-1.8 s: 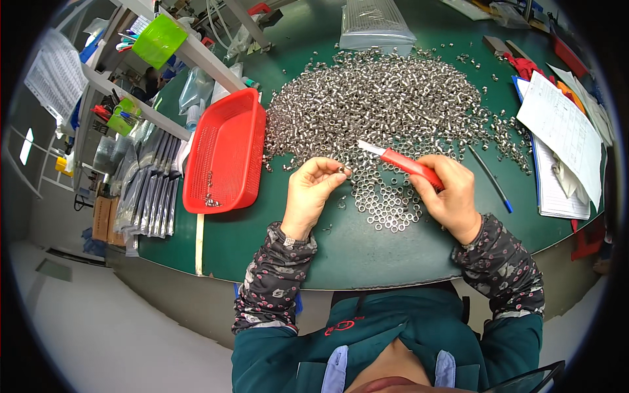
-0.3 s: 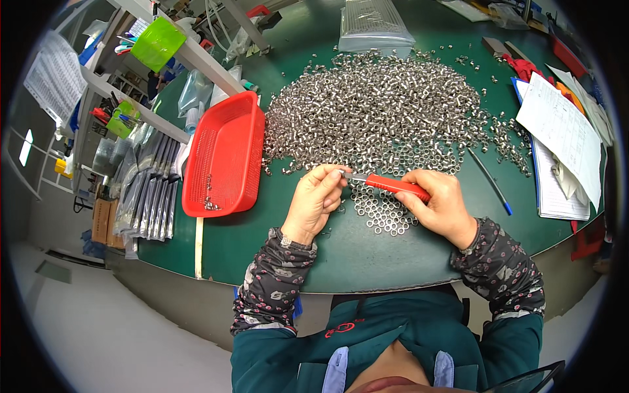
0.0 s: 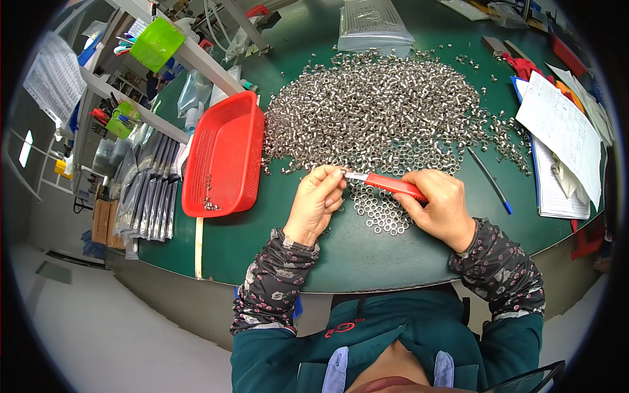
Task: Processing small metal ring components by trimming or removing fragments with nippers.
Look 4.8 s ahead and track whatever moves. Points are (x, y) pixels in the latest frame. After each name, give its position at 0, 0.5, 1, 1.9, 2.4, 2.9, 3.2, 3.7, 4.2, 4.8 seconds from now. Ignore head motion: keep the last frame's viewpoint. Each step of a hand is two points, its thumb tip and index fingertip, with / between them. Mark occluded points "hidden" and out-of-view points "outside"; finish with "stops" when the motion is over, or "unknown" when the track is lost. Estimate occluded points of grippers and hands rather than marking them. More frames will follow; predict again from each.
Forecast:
left hand: (335, 172)/(343, 173) (323, 165)/(338, 174) (325, 165)/(339, 176) (334, 171)/(340, 161) (335, 172)/(343, 161) (337, 174)/(344, 166) (337, 174)/(345, 168) (336, 171)/(346, 174) (333, 168)/(342, 184) (330, 166)/(342, 165)

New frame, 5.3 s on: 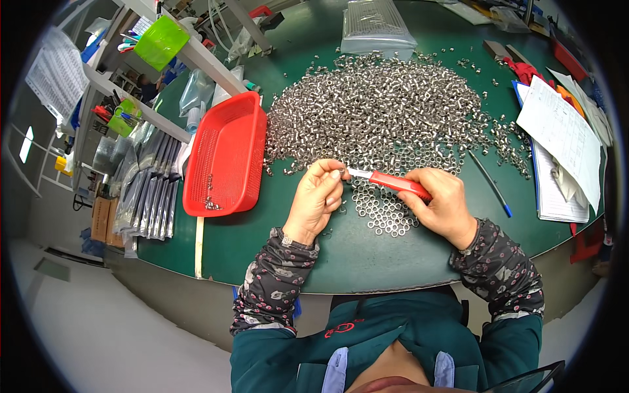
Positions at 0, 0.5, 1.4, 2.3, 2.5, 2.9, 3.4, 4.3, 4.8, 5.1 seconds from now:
red utility knife: (393, 182) (389, 187) (391, 187) (391, 185) (391, 186) (390, 187) (390, 189) (389, 197) stops
small metal ring: (343, 173) (344, 176) (345, 179) (345, 178) (346, 178) (345, 180) (345, 181) (345, 198) (348, 202) (350, 205)
left hand: (336, 172)/(341, 164) (337, 174)/(342, 167) (336, 174)/(346, 172) (335, 172)/(346, 174) (336, 171)/(346, 174) (335, 170)/(345, 176) (337, 168)/(345, 181) (346, 184)/(343, 200) (353, 192)/(343, 206) (355, 197)/(344, 212)

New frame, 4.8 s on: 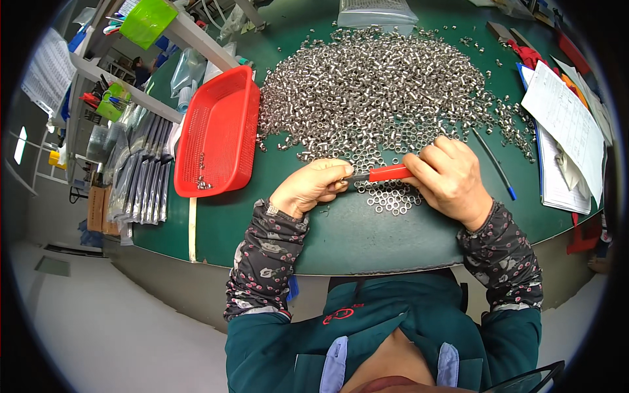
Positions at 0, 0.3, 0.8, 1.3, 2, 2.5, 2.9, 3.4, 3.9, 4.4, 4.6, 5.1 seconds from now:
red utility knife: (391, 172) (393, 173) (393, 168) (395, 163) (395, 163) (395, 160) (398, 154) (383, 201) (398, 159) stops
small metal ring: (346, 179) (349, 181) (351, 171) (342, 153) (346, 156) (346, 157) (340, 154) hidden hidden hidden hidden hidden
left hand: (351, 168)/(340, 183) (354, 173)/(342, 189) (352, 164)/(346, 182) (331, 149)/(337, 146) (336, 153)/(345, 154) (337, 152)/(347, 153) (331, 144)/(344, 156) (308, 134)/(321, 145) (348, 170)/(345, 162) (332, 149)/(333, 142) (331, 147)/(335, 139) (331, 148)/(340, 141)
right hand: (408, 180)/(413, 165) (412, 178)/(414, 163) (419, 172)/(415, 159) (405, 176)/(411, 160) (404, 175)/(411, 159) (407, 174)/(414, 157) (411, 168)/(419, 152) (400, 205)/(404, 192) (412, 170)/(419, 154) (413, 171)/(418, 155) (409, 171)/(416, 156) (408, 174)/(415, 158)

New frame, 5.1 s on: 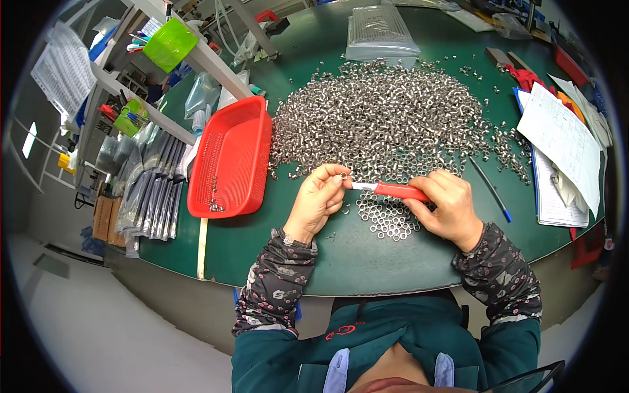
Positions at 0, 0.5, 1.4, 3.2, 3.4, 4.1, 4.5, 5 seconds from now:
red utility knife: (397, 191) (397, 190) (397, 187) (396, 189) (395, 190) (394, 192) (394, 188) (402, 178)
left hand: (338, 178)/(347, 171) (340, 178)/(349, 172) (338, 176)/(343, 168) (333, 173)/(345, 173) (332, 173)/(344, 173) (339, 177)/(349, 179) (339, 174)/(347, 191) (354, 209)/(354, 199)

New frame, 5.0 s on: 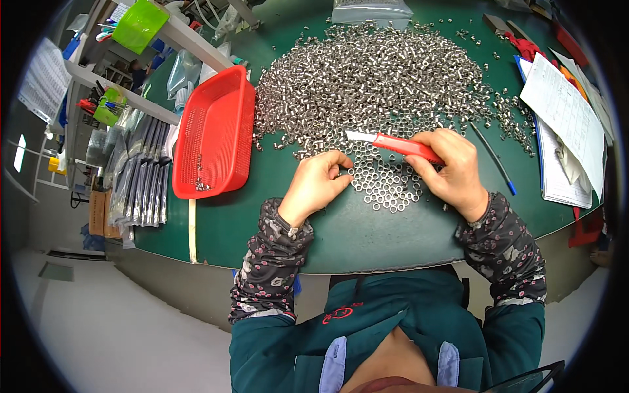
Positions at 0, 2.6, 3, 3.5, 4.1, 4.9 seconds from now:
red utility knife: (397, 144) (389, 158) (388, 158) (388, 159) (388, 160) (386, 164)
small metal ring: (351, 172) (331, 148) (334, 148) (337, 153) (338, 156) (338, 162)
left hand: (346, 179)/(346, 168) (321, 142)/(334, 144) (324, 142)/(337, 141) (329, 143)/(341, 152) (330, 141)/(340, 156) (335, 149)/(336, 168)
right hand: (410, 158)/(417, 144) (401, 169)/(407, 154) (400, 169)/(406, 154) (399, 173)/(405, 157) stops

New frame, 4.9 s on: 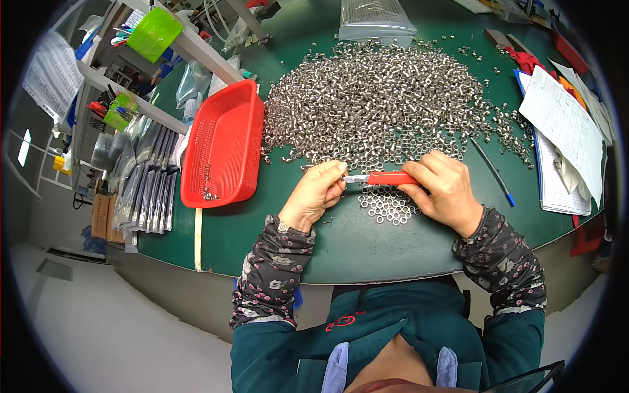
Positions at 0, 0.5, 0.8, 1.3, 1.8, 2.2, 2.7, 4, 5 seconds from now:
red utility knife: (390, 178) (393, 180) (394, 184) (396, 175) (393, 173) (392, 173) (394, 173) (393, 172) (406, 163)
small metal ring: (344, 176) (349, 186) (352, 192) (352, 180) (344, 165) (345, 168) (346, 169) (346, 168) hidden
left hand: (341, 163)/(342, 181) (350, 174)/(343, 192) (356, 181)/(347, 200) (354, 173)/(351, 191) (335, 161)/(341, 157) (338, 166)/(345, 160) (340, 165)/(348, 162) (339, 160)/(347, 167) (348, 171)/(344, 170)
right hand: (404, 187)/(409, 172) (407, 188)/(412, 171) (412, 188)/(415, 171) (416, 180)/(414, 165) (403, 184)/(410, 169) (403, 184)/(409, 172) (404, 184)/(410, 170) (406, 182)/(411, 166) (420, 174)/(425, 156)

